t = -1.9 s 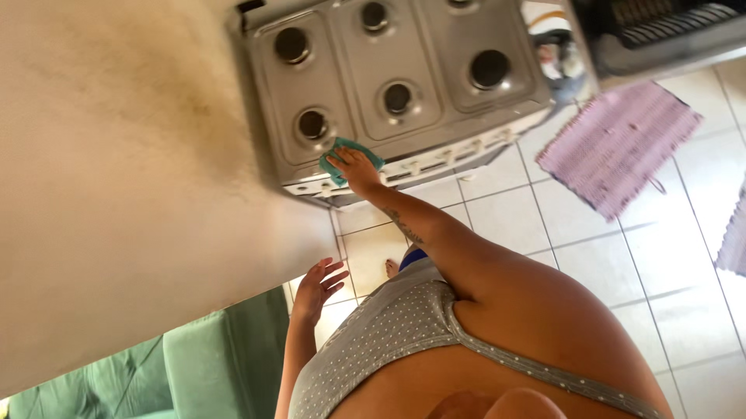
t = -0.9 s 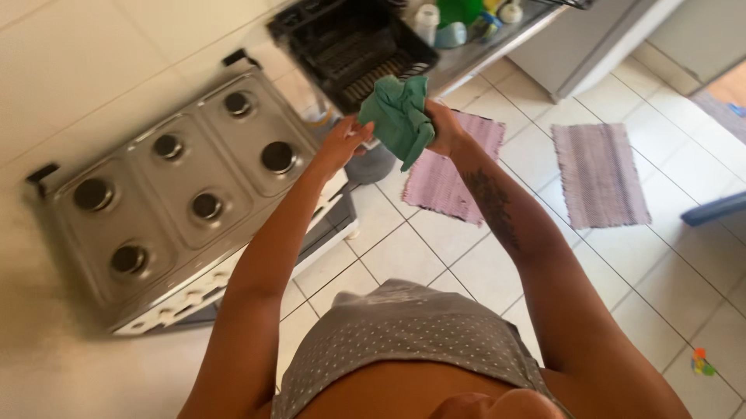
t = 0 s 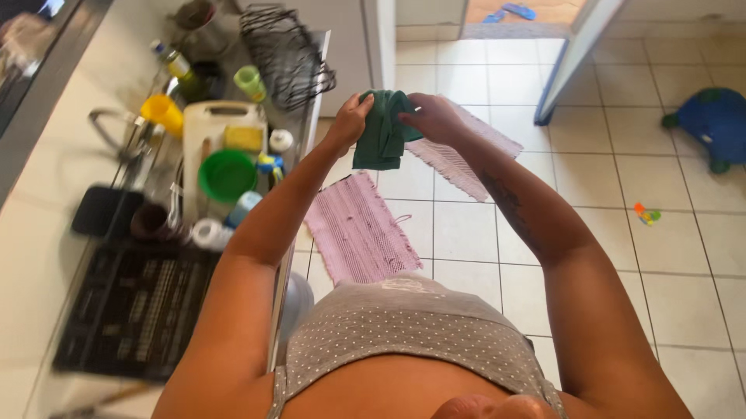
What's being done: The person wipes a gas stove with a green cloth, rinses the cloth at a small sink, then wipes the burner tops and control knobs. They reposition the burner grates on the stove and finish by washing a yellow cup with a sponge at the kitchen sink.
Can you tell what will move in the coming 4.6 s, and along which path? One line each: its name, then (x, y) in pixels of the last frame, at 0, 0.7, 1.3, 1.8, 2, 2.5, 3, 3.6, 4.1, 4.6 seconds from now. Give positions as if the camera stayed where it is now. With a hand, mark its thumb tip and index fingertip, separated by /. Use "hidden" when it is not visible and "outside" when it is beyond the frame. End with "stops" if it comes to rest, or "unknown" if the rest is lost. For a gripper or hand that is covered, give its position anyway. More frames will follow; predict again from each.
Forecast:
green cloth: (382, 128) outside outside outside outside outside outside outside outside outside
left hand: (370, 96)/(376, 103) outside outside outside outside outside outside outside outside outside
right hand: (402, 114)/(406, 107) outside outside outside outside outside outside outside outside outside

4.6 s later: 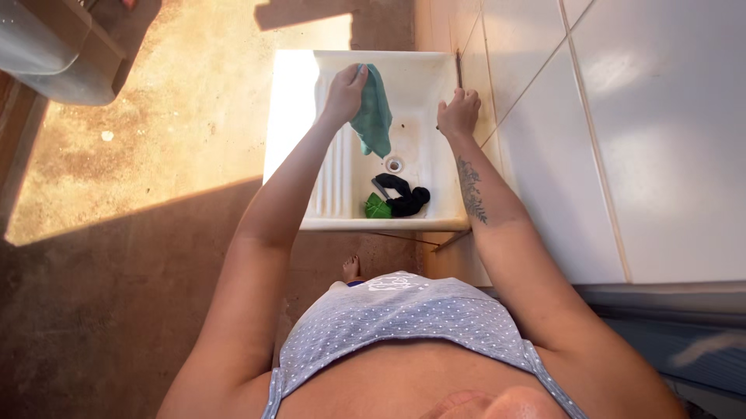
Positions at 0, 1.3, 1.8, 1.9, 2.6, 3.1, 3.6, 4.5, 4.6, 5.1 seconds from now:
green cloth: (372, 112) (414, 137) (415, 138) (411, 140) (413, 103) (408, 127) (417, 130) (422, 127) stops
metal tap handle: (459, 107) (445, 98) (457, 116) stops
left hand: (362, 69)/(365, 79) (434, 123)/(431, 126) (437, 129)/(430, 131) (437, 128)/(428, 131) (414, 66)/(413, 73) (401, 97)/(399, 114) (429, 117)/(424, 126) (438, 107)/(432, 126) (437, 105)/(431, 124) (435, 108)/(427, 119)
right hand: (442, 104)/(459, 91) (436, 87)/(433, 93) (418, 137)/(426, 133) (415, 128)/(426, 122) (404, 105)/(407, 111) (416, 125)/(414, 108) (421, 124)/(424, 122) (408, 135)/(414, 139) (409, 135)/(417, 138) (408, 130)/(418, 128)

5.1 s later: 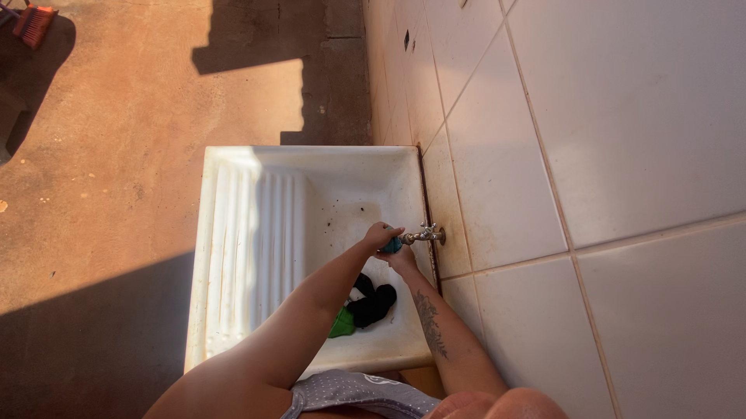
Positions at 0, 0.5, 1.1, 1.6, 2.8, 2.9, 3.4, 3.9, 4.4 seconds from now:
green cloth: (393, 244) (394, 260) (403, 254) (371, 267) (321, 281) (323, 289) hidden hidden hidden
left hand: (404, 226)/(395, 235) (414, 258)/(406, 251) (414, 258)/(405, 249) (387, 262)/(377, 255) (334, 238)/(345, 247) (337, 231)/(332, 260) (351, 204)/(349, 239) (349, 205)/(348, 237) (345, 219)/(349, 243)
right hand: (374, 253)/(385, 247) (394, 267)/(406, 259) (421, 246)/(431, 225) (421, 237)/(427, 239) (308, 273)/(312, 266) (308, 285)/(314, 276) (333, 264)/(344, 265) (338, 267)/(345, 261) (344, 282)/(345, 273)

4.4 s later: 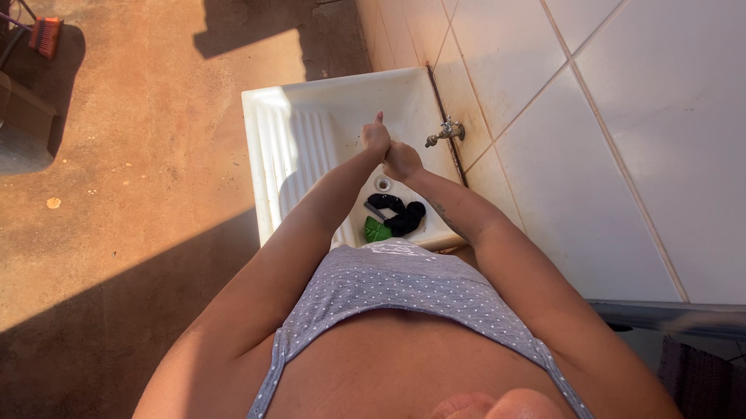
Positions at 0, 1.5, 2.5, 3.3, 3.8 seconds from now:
green cloth: hidden (413, 187) outside outside outside
left hand: (379, 111)/(384, 136) (370, 180)/(355, 157) outside outside outside
right hand: (387, 160)/(386, 154) (415, 200)/(418, 172) outside outside outside

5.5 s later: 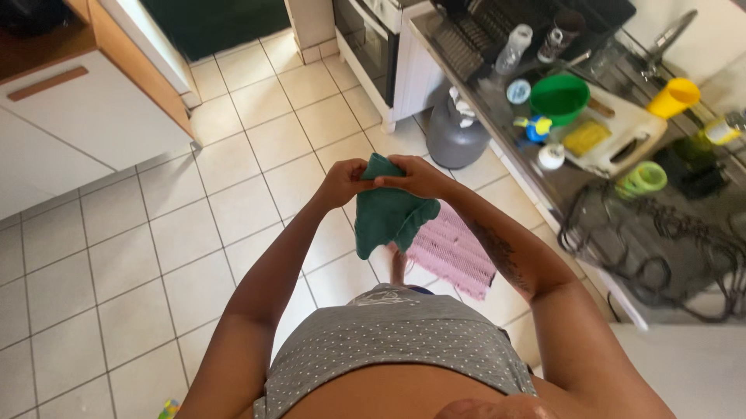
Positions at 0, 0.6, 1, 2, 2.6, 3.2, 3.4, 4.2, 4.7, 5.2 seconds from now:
green cloth: (389, 209) (355, 9) outside outside outside outside outside outside outside outside
left hand: (377, 183)/(374, 173) outside outside outside outside outside outside outside outside outside
right hand: (380, 178)/(381, 173) outside outside outside outside outside outside outside outside outside

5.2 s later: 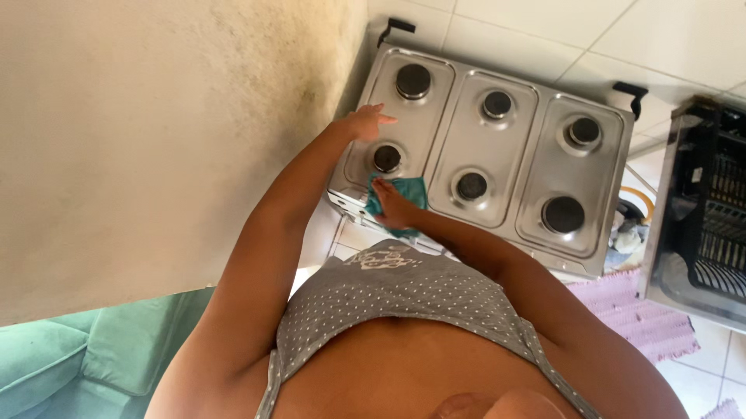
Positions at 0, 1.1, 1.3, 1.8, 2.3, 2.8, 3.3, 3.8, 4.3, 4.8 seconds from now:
green cloth: (399, 203) (371, 80) (378, 90) (439, 132) (458, 64) (413, 49) (455, 73) (436, 122) (377, 97) (377, 76)
left hand: (370, 134)/(395, 121) (353, 108)/(363, 88) (363, 96)/(374, 78) (400, 104)/(412, 84) (405, 104)/(419, 88) (406, 104)/(419, 87) (404, 106)/(420, 88) (380, 99)/(387, 79) (357, 111)/(362, 94) (354, 112)/(356, 99)
right hand: (376, 215)/(375, 180) (366, 58)/(394, 39) (355, 82)/(375, 50) (438, 133)/(420, 114) (449, 75)/(429, 67) (417, 64)/(392, 66) (446, 87)/(434, 67) (423, 141)/(413, 113) (360, 84)/(381, 58) (366, 63)/(390, 35)

